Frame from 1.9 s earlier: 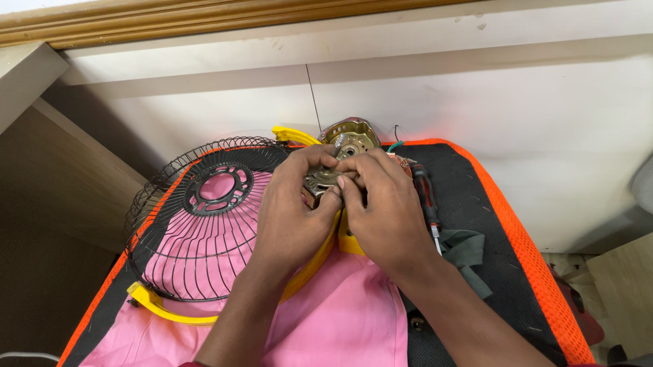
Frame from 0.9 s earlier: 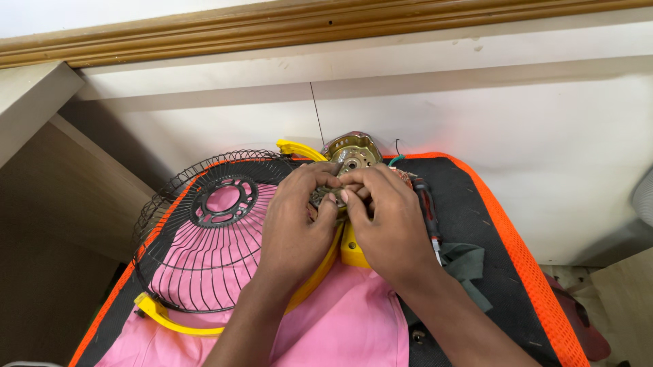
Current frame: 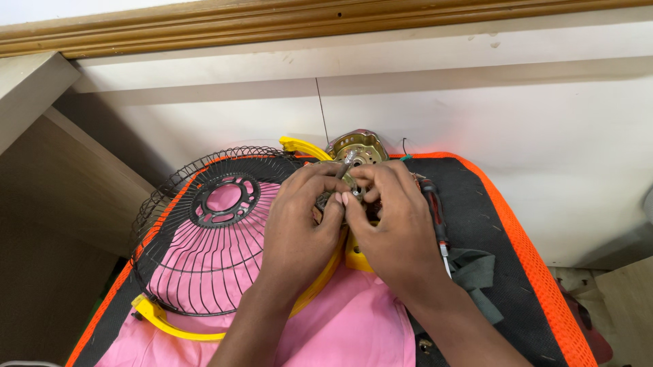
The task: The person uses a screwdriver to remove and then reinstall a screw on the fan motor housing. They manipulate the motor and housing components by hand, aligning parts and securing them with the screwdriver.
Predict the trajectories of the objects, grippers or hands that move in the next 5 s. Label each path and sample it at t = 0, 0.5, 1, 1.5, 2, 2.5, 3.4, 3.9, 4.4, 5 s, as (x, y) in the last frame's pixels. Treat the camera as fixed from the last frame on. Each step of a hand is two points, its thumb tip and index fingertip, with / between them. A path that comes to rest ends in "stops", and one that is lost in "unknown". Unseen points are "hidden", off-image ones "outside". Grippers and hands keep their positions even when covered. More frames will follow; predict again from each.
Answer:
brass fan motor housing with shaft: (335, 196) (335, 198) (336, 198) (337, 196) (338, 195) (336, 194) (339, 198) (339, 200) (346, 211) (343, 217)
left hand: (340, 197)/(340, 190) (340, 196)/(340, 189) (338, 195)/(338, 187) (339, 195)/(341, 189) (325, 188)/(330, 177) (326, 173)/(331, 167) (330, 175)/(335, 172) (333, 179)/(332, 172) (335, 189)/(336, 181) (335, 191)/(334, 185)
right hand: (350, 198)/(355, 173) (352, 198)/(354, 177) (352, 198)/(357, 165) (351, 197)/(358, 168) (355, 198)/(355, 166) (346, 196)/(355, 170) (348, 194)/(352, 177) (353, 198)/(357, 185) (360, 206)/(362, 196) (362, 212)/(359, 205)

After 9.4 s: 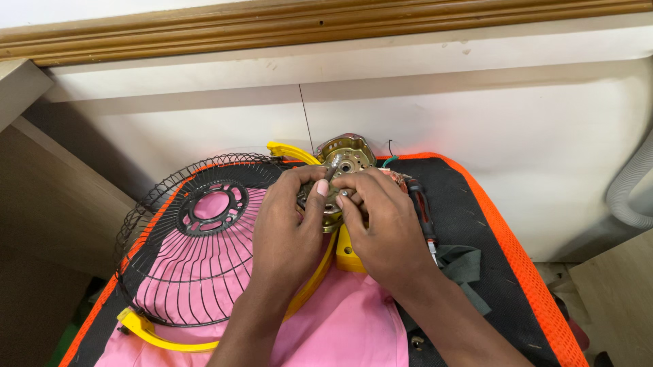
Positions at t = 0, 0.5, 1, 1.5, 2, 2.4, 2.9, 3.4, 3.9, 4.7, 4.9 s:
right hand: (339, 201)/(338, 185) (341, 201)/(344, 173) (343, 199)/(345, 168) (340, 202)/(349, 172) (341, 200)/(344, 174) (343, 200)/(344, 169) (340, 203)/(352, 165) (342, 199)/(347, 169) stops

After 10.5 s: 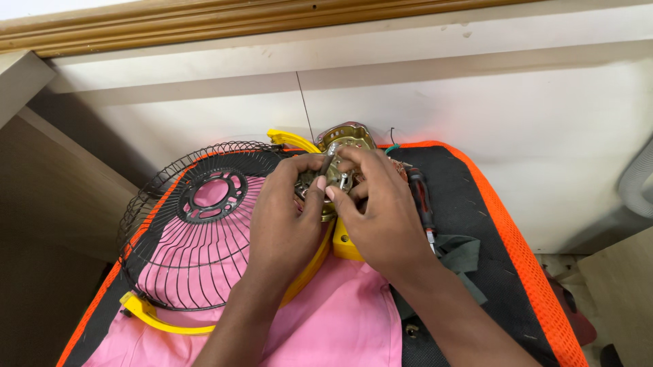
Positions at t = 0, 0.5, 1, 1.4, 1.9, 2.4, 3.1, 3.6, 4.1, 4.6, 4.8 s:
small silver screw: (344, 180) (345, 179) (346, 176) (358, 166) (368, 161) hidden hidden hidden hidden hidden hidden
left hand: (321, 181)/(315, 162) (324, 179)/(319, 162) (323, 180)/(317, 163) (324, 183)/(317, 164) (356, 207)/(314, 159) (336, 180)/(309, 159) (339, 185)/(310, 158) (338, 185)/(310, 157) (339, 182)/(311, 156) (335, 182)/(311, 154) (332, 181)/(311, 155)
right hand: (333, 193)/(342, 153) (337, 190)/(348, 155) (338, 187)/(342, 159) (350, 174)/(354, 149) (360, 169)/(363, 149) (346, 144)/(341, 134) (340, 155)/(337, 145) (328, 159)/(351, 163) (342, 157)/(348, 153) (340, 161)/(341, 144) (340, 161)/(349, 159)

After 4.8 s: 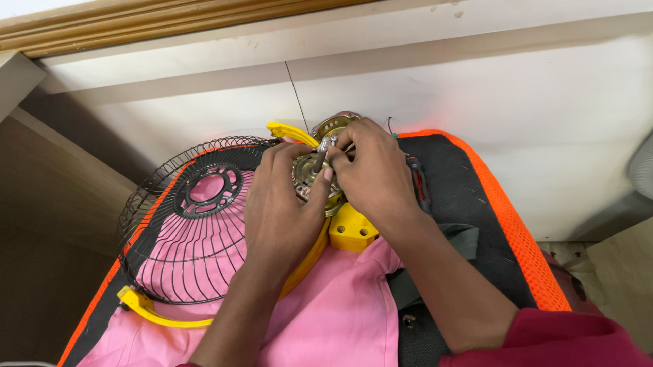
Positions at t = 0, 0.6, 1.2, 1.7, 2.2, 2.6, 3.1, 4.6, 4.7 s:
brass fan motor housing with shaft: (315, 175) (316, 175) (313, 171) (316, 168) (316, 166) (297, 153) (289, 135) (270, 99) (278, 117)
small silver screw: hidden hidden hidden hidden hidden (309, 115) (303, 92) (290, 49) (294, 69)
left hand: (326, 174)/(302, 148) (324, 174)/(302, 149) (334, 189)/(301, 136) (339, 191)/(303, 146) (341, 191)/(294, 136) (325, 165)/(267, 126) (309, 152)/(260, 97) (290, 125)/(219, 48) (300, 138)/(233, 65)
right hand: (334, 152)/(344, 150) (332, 147)/(342, 142) (328, 141)/(334, 137) (335, 140)/(332, 123) (339, 138)/(332, 136) (314, 116)/(315, 117) (307, 103)/(310, 93) (291, 58)/(302, 46) (297, 79)/(304, 67)

